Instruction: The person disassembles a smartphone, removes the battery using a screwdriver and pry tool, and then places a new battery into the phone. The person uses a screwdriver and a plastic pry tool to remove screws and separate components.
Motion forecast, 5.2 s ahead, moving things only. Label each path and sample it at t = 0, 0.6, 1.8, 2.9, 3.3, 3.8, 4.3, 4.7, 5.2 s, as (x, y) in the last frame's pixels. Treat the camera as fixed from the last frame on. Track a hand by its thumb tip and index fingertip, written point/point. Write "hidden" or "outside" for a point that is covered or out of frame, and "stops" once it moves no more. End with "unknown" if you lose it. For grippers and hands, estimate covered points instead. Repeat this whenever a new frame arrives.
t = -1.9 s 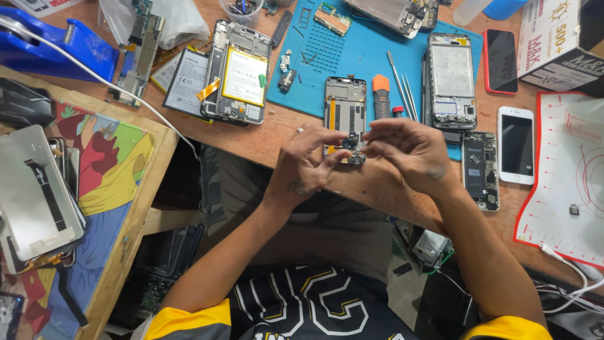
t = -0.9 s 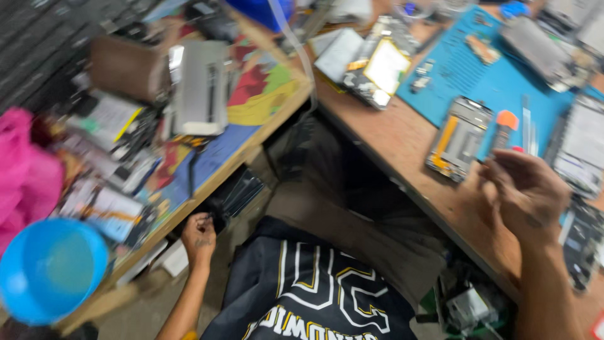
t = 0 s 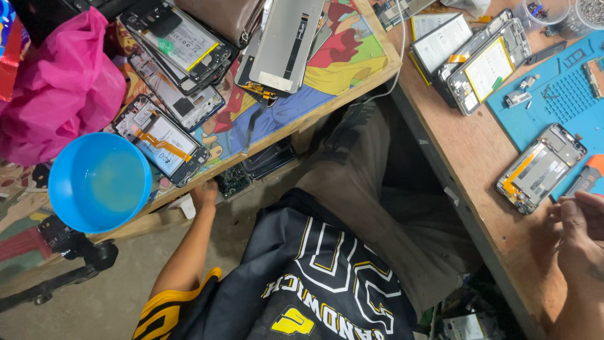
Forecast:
orange flex ribbon cable: (520, 170) (520, 170) (520, 170) (532, 188) (531, 187) stops
left hand: (211, 170)/(206, 167) (375, 177)/(379, 170) (590, 172)/(588, 168) outside outside outside (554, 196)/(545, 191) (555, 195)/(540, 189) (556, 198)/(538, 193)
right hand: (570, 208)/(575, 204) (583, 224)/(592, 217) (530, 244)/(569, 219) (530, 238)/(553, 217) (529, 239)/(552, 217) (526, 238)/(547, 217) (528, 238)/(551, 216) (528, 237)/(548, 216) (529, 236)/(546, 216)

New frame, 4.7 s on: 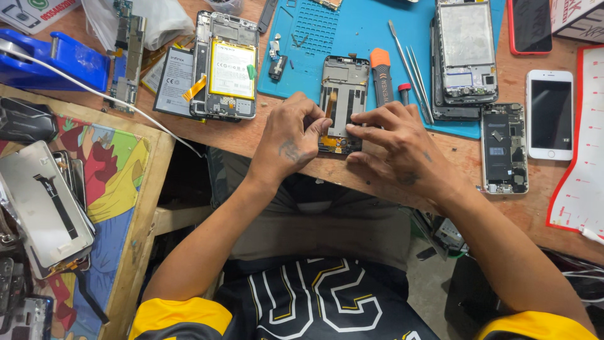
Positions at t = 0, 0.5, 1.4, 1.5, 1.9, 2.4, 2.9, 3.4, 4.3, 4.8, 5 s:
orange flex ribbon cable: (331, 109) (333, 110) (338, 107) (339, 106) (343, 111) (333, 113) (336, 110) (338, 108) (338, 115) stops
left hand: (330, 120)/(320, 124) (333, 121)/(322, 127) (335, 121)/(324, 127) (335, 120)/(324, 126) (335, 123)/(327, 125) (326, 129)/(320, 131) (328, 130)/(321, 134) (331, 125)/(323, 132) (324, 134)/(317, 138) stops

